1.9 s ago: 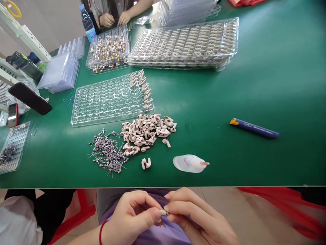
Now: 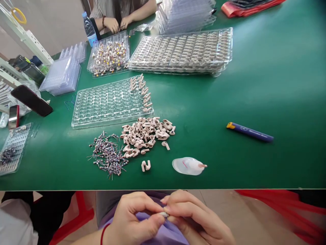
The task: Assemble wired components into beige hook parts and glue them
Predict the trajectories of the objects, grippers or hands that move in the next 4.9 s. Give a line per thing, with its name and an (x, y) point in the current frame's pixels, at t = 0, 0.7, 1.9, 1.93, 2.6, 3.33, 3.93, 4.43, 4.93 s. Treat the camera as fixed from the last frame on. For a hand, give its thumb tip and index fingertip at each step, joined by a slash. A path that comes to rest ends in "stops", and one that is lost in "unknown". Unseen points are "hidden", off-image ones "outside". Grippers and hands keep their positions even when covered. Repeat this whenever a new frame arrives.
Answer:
translucent glue bottle: (189, 166) (189, 166) (183, 205) (183, 205) (184, 206) (196, 171) stops
beige hook part with wired insert: (164, 215) (158, 205) (143, 179) (143, 179) (143, 179) (151, 193) (159, 205) (159, 207) (157, 204)
left hand: (166, 217)/(169, 220) (153, 208)/(159, 204) (139, 184)/(144, 180) (139, 184)/(144, 180) (140, 183)/(143, 179) (147, 198)/(151, 192) (155, 207)/(160, 203) stops
right hand: (172, 213)/(168, 216) (189, 201)/(196, 204) (178, 205)/(174, 190) (178, 205)/(174, 190) (181, 208)/(176, 191) unknown

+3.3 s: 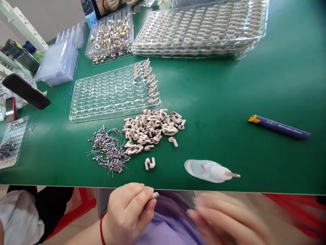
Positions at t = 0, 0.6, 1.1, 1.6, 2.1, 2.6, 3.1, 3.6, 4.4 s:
beige hook part with wired insert: (154, 195) (163, 209) (163, 211) (161, 208) (146, 198) (146, 197) (146, 197) (146, 196) (153, 206)
left hand: (150, 201)/(154, 194) (159, 212)/(164, 208) (159, 213)/(165, 209) (158, 213)/(164, 209) (149, 200)/(150, 199) (149, 195)/(150, 200) (148, 194)/(151, 199) (148, 194)/(151, 198) (150, 212)/(154, 207)

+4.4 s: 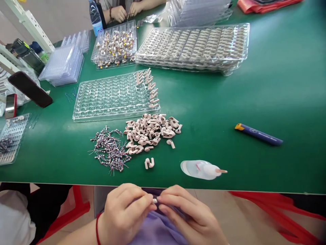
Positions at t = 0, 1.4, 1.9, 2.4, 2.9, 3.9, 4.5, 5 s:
beige hook part with wired insert: (154, 201) (155, 199) (156, 199) (158, 200) (156, 200) (158, 202) (160, 205) (151, 200)
left hand: (151, 205)/(155, 201) (149, 206)/(153, 198) (153, 206)/(155, 199) (154, 208)/(157, 200) (158, 215)/(161, 204) (155, 207)/(157, 201) (155, 210)/(160, 205) (154, 199)/(154, 201)
right hand: (164, 202)/(158, 203) (162, 206)/(157, 211) (166, 202)/(159, 199) (167, 199)/(163, 204) (161, 193)/(164, 211) (176, 197)/(165, 195) (169, 203)/(163, 200) (161, 204)/(154, 204)

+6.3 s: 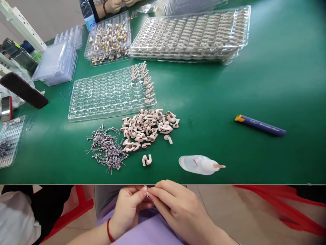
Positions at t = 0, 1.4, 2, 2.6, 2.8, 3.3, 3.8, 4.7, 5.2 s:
beige hook part with wired insert: (147, 192) (147, 193) (147, 193) (147, 193) (147, 193) (147, 200) (147, 203) (143, 197) (142, 197)
left hand: (151, 189)/(152, 191) (151, 187)/(151, 186) (148, 188)/(153, 194) (150, 187)/(152, 191) (150, 188)/(152, 193) (153, 201)/(151, 203) (155, 210)/(149, 209) (149, 198)/(144, 202) (151, 197)/(140, 205)
right hand: (154, 190)/(150, 198) (155, 191)/(150, 199) (154, 193)/(149, 200) (155, 192)/(149, 199) (154, 192)/(149, 198) (157, 204)/(153, 199) (157, 206)/(150, 203) (160, 213)/(152, 203) (156, 212)/(151, 207)

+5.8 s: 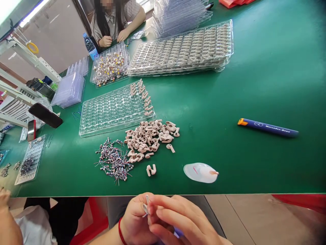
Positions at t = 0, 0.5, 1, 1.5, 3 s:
beige hook part with wired insert: (146, 207) (146, 207) (146, 206) (146, 204) (155, 203)
left hand: (155, 208)/(149, 217) (156, 211)/(146, 217) (155, 208)/(146, 216) (156, 208)/(146, 214) (151, 200)/(154, 208)
right hand: (162, 225)/(156, 216) (160, 222)/(158, 208) (160, 222)/(159, 208) (161, 221)/(158, 206) (165, 209)/(163, 205)

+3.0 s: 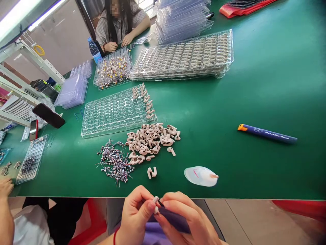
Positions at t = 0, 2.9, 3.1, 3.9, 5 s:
small wired component: hidden (121, 148) (117, 144) (136, 188) (167, 191)
left hand: (152, 202)/(155, 210) (120, 148)/(122, 148) (115, 146)/(118, 146) (139, 195)/(136, 188) (149, 174)/(153, 177)

